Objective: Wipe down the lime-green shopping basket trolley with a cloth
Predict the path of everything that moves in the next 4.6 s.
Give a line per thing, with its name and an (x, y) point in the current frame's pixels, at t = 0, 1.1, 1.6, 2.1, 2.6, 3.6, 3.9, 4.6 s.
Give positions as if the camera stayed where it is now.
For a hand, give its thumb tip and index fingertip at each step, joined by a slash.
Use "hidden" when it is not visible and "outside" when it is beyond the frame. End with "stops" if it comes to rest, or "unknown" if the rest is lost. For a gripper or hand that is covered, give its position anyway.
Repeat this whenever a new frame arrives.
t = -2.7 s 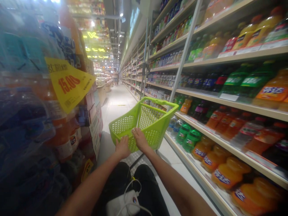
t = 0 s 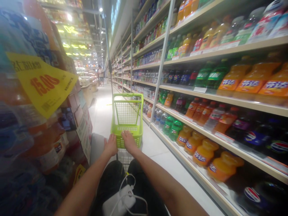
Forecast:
lime-green shopping basket trolley: (127, 125) (124, 123) (123, 121) (122, 123) (123, 122) (125, 121) stops
small whitish cloth: (124, 133) (126, 129) (122, 133) (119, 137) (116, 132) (126, 138) (130, 129) (138, 128)
left hand: (115, 148)/(116, 135) (114, 140)/(116, 130) (119, 134)/(117, 127) (115, 137)/(114, 135) (112, 139)/(113, 131) (118, 145)/(121, 136) (121, 141)/(123, 133) (126, 142)/(130, 134)
right hand: (125, 138)/(121, 133) (130, 132)/(126, 127) (127, 131)/(124, 132) (121, 139)/(120, 133) (117, 140)/(112, 136) (127, 144)/(123, 140) (132, 138)/(128, 133) (139, 135)/(135, 130)

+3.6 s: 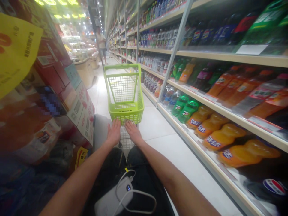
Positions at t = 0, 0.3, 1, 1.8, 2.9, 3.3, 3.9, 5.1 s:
small whitish cloth: (126, 122) (132, 113) (141, 112) (127, 118) (120, 116) (125, 125) (131, 123) (139, 120)
left hand: (116, 131)/(120, 121) (120, 128)/(123, 118) (126, 128)/(131, 119) (118, 130)/(121, 120) (111, 131)/(113, 121) (114, 132)/(117, 122) (124, 131)/(128, 121) (125, 126)/(129, 116)
right hand: (128, 129)/(123, 125) (133, 123)/(128, 117) (142, 120)/(138, 113) (128, 126)/(124, 121) (123, 124)/(117, 119) (127, 131)/(122, 128) (133, 130)/(129, 127) (142, 125)/(138, 120)

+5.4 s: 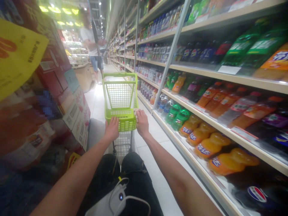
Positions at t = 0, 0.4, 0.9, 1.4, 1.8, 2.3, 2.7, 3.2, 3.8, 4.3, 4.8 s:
lime-green shopping basket trolley: (121, 109) (119, 113) (118, 115) (118, 116) (120, 117) (123, 117) (123, 114) (122, 115) (120, 116) (121, 115) (126, 118)
small whitish cloth: (136, 113) (128, 120) (119, 124) (120, 125) (139, 125) (128, 132) (134, 131) (122, 130) (112, 131) (123, 131) (141, 133)
left hand: (116, 129)/(118, 118) (112, 135)/(115, 123) (106, 138)/(108, 126) (107, 143)/(110, 128) (112, 146)/(116, 131) (119, 141)/(121, 130) (135, 135)/(136, 127) (121, 131)/(122, 129) (110, 133)/(114, 130) (121, 133)/(124, 131) (139, 138)/(143, 134)
right hand: (137, 119)/(136, 112) (129, 125)/(125, 120) (119, 131)/(115, 126) (121, 132)/(118, 125) (141, 131)/(138, 123) (131, 141)/(128, 130) (138, 134)/(136, 124) (140, 136)/(136, 125) (137, 139)/(131, 128) (145, 136)/(140, 124) (145, 135)/(144, 128)

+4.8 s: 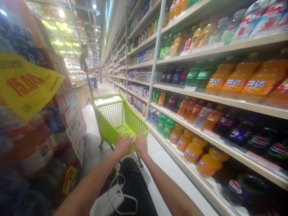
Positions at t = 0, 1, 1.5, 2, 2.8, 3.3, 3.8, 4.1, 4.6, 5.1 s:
lime-green shopping basket trolley: (120, 127) (121, 125) (122, 126) (122, 127) (122, 131) (124, 133) stops
small whitish cloth: (133, 139) (137, 138) (133, 133) (134, 134) (127, 130) (107, 122) (111, 125) (107, 125) (104, 125) (116, 129)
left hand: (131, 143)/(134, 139) (135, 141)/(137, 141) (131, 135)/(135, 133) (134, 136)/(135, 137) (124, 132)/(128, 131) (103, 126)/(108, 122) (109, 129)/(112, 125) (105, 128)/(108, 121) (100, 134)/(103, 122) (98, 133)/(103, 123)
right hand: (136, 140)/(135, 136) (142, 137)/(141, 133) (139, 138)/(139, 132) (137, 143)/(138, 135) (141, 140)/(142, 132) (130, 136)/(131, 130) (119, 137)/(119, 128) (107, 129)/(107, 121) (107, 130)/(105, 123) (118, 132)/(115, 126)

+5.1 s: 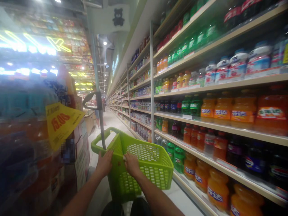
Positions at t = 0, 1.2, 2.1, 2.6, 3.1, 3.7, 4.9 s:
lime-green shopping basket trolley: (134, 164) (128, 161) (138, 165) (139, 162) (140, 162) (136, 159) (131, 164)
small whitish cloth: (125, 158) (152, 161) (150, 163) (150, 162) (149, 162) (137, 158) (132, 160)
left hand: (109, 162)/(114, 151) (113, 161)/(116, 152) (87, 163)/(85, 155) unknown
right hand: (127, 162)/(124, 155) (154, 166)/(150, 158) (152, 167)/(148, 159) (151, 166)/(148, 159) (151, 166)/(147, 158) (140, 162)/(136, 155) (133, 164)/(129, 157)

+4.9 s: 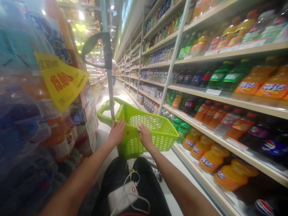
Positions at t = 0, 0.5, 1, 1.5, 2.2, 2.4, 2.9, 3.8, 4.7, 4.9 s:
lime-green shopping basket trolley: (139, 132) (141, 132) (143, 136) (144, 134) (143, 134) (144, 134) (143, 135) (142, 132) (143, 129) (143, 129)
small whitish cloth: (139, 128) (123, 123) (108, 85) (111, 104) (111, 103) (111, 96) (111, 92) (113, 117) (118, 126) (118, 134)
left hand: (122, 131)/(126, 123) (113, 126)/(115, 118) (107, 125)/(112, 115) (107, 126)/(113, 117) (108, 128)/(112, 122) (109, 128)/(113, 122) (109, 129)/(113, 122) (109, 129)/(113, 122) (119, 129)/(121, 125) (121, 134)/(123, 130)
right hand: (140, 132)/(137, 126) (124, 127)/(120, 121) (111, 96)/(103, 89) (116, 112)/(109, 108) (117, 111)/(109, 107) (117, 106)/(109, 100) (116, 103)/(108, 97) (119, 124)/(113, 120) (121, 135)/(117, 125) (122, 139)/(117, 131)

